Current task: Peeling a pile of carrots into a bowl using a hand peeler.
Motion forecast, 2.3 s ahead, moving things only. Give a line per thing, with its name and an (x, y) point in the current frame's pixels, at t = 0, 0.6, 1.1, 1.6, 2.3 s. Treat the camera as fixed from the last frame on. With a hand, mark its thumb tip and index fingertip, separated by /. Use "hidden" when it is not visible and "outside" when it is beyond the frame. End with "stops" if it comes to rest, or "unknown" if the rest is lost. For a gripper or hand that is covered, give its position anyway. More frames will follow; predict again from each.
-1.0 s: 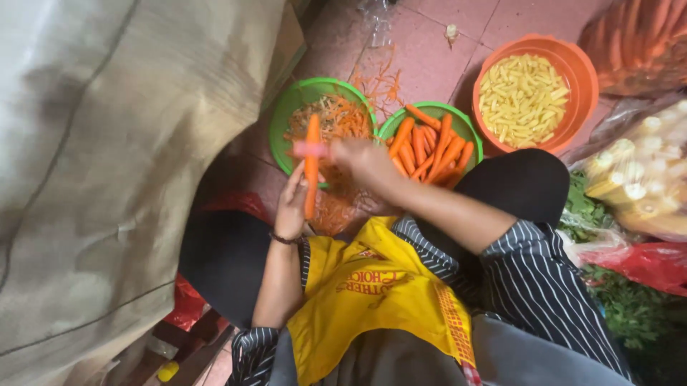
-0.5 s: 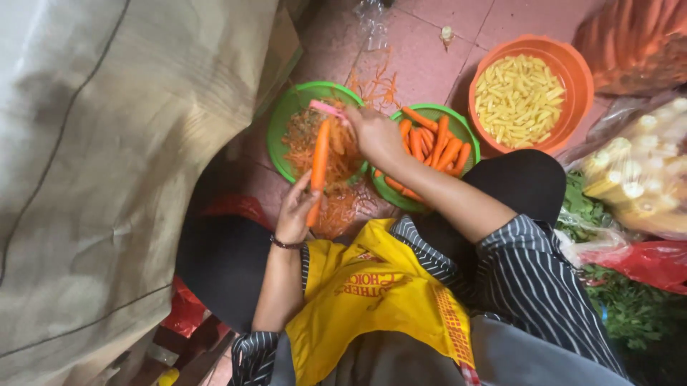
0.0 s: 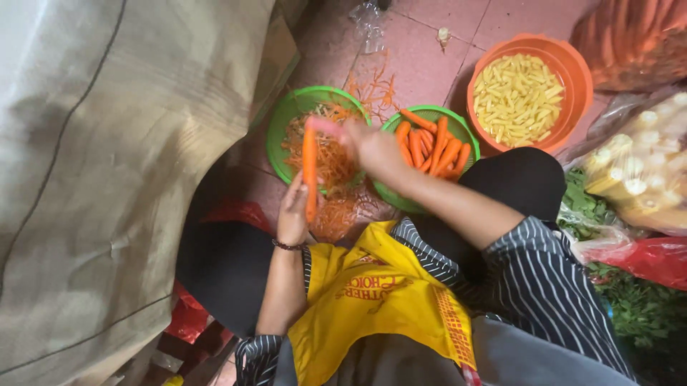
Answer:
pink hand peeler: (325, 127) (317, 142) (334, 110) (326, 123) (334, 97)
right hand: (345, 135)/(350, 130) (332, 160)/(339, 155) (347, 133)/(353, 129) (345, 136)/(352, 128) (341, 123)/(347, 117)

